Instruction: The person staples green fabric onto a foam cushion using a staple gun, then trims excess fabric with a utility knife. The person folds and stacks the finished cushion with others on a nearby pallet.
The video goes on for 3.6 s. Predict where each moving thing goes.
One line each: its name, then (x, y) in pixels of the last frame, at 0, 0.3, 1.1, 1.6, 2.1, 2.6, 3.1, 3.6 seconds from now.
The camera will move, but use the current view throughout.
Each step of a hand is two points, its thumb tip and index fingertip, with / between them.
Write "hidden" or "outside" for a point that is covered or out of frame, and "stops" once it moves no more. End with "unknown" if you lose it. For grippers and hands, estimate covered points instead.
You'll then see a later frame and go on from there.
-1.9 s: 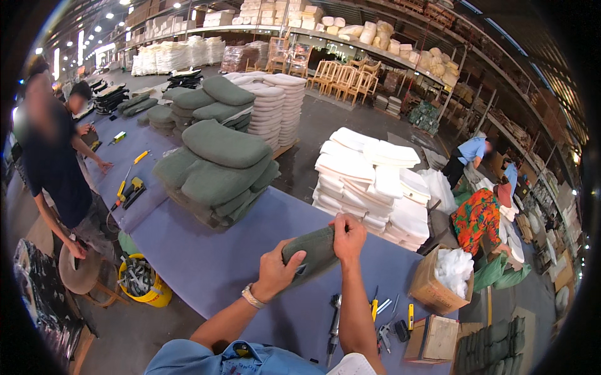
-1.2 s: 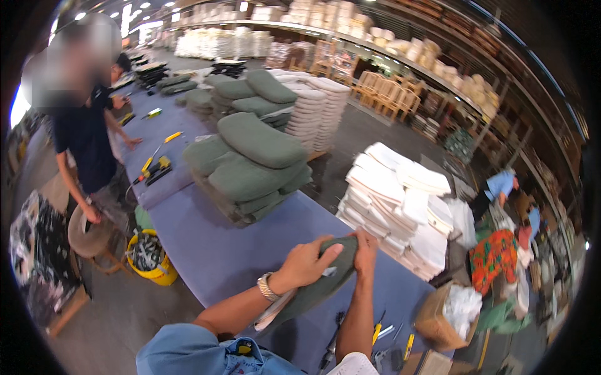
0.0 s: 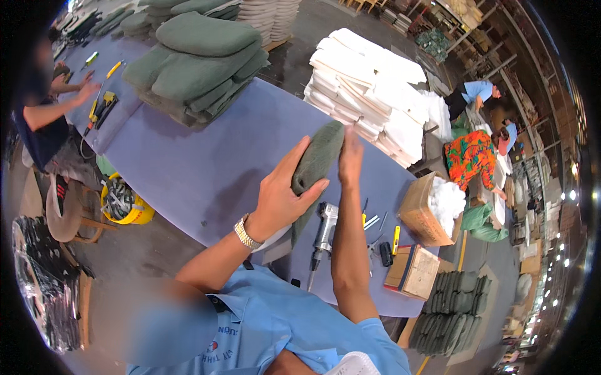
green fabric-covered foam cushion: (308, 183) (301, 185) (281, 206) (288, 196) (279, 213) (280, 210) (296, 201) (293, 204)
left hand: (319, 183)/(306, 141) (302, 183)/(290, 151) (290, 166)/(301, 153) (270, 202)/(273, 196) (268, 200)/(266, 202) (306, 143)/(313, 141) (334, 142)/(326, 150) (316, 151)/(310, 134)
right hand: (341, 132)/(329, 131) (345, 98)/(318, 118) (319, 169)/(315, 135) (336, 136)/(328, 119) (323, 140)/(320, 134) (317, 143)/(318, 143) (329, 140)/(329, 143) (325, 141)/(323, 144)

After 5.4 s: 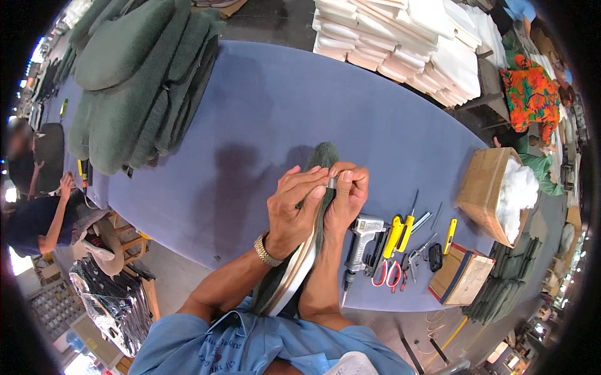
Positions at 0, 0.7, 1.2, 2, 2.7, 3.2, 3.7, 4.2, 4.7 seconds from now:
green fabric-covered foam cushion: (300, 242) (308, 231) (312, 232) (318, 230) (312, 227) (313, 223) (314, 229) (308, 234) (298, 231)
silver pneumatic staple gun: (362, 239) (362, 239) (362, 239) (413, 237) (402, 223) (403, 225) (397, 227) (325, 289) (325, 289)
left hand: (320, 186)/(326, 179) (337, 155)/(349, 140) (344, 167)/(356, 142) (349, 179)/(358, 141) (348, 187)/(360, 141) (356, 157)/(370, 150) (376, 143)/(359, 163) (349, 128)/(335, 139) (338, 101)/(332, 116)
right hand: (347, 171)/(343, 179) (358, 176)/(354, 185) (361, 189)/(359, 187) (394, 241)/(414, 217) (386, 226)/(379, 173) (380, 224)/(372, 166) (370, 223)/(364, 163) (354, 190)/(350, 161) (336, 192)/(343, 154)

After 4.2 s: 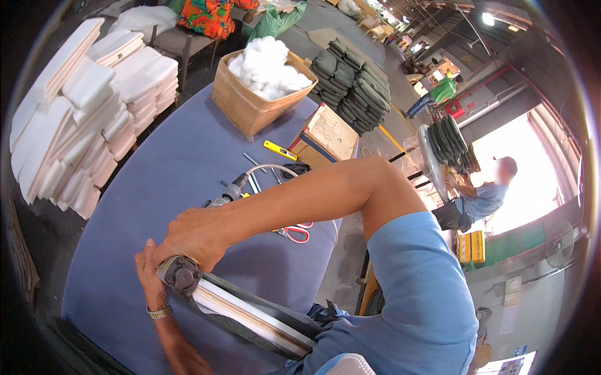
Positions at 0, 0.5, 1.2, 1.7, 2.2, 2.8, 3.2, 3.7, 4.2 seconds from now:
green fabric-covered foam cushion: (239, 311) (238, 316) (297, 351) (304, 366) outside outside outside outside outside
left hand: (149, 243)/(158, 257) (123, 247)/(137, 255) (256, 346)/(244, 333) (331, 360)/outside outside outside outside outside outside
right hand: (198, 271)/(171, 268) (197, 290)/(162, 278) (259, 281)/(244, 266) outside outside/(136, 366) (178, 333)/(169, 320) (185, 363)/(199, 343) (185, 338)/(175, 339) (188, 335)/(181, 337)

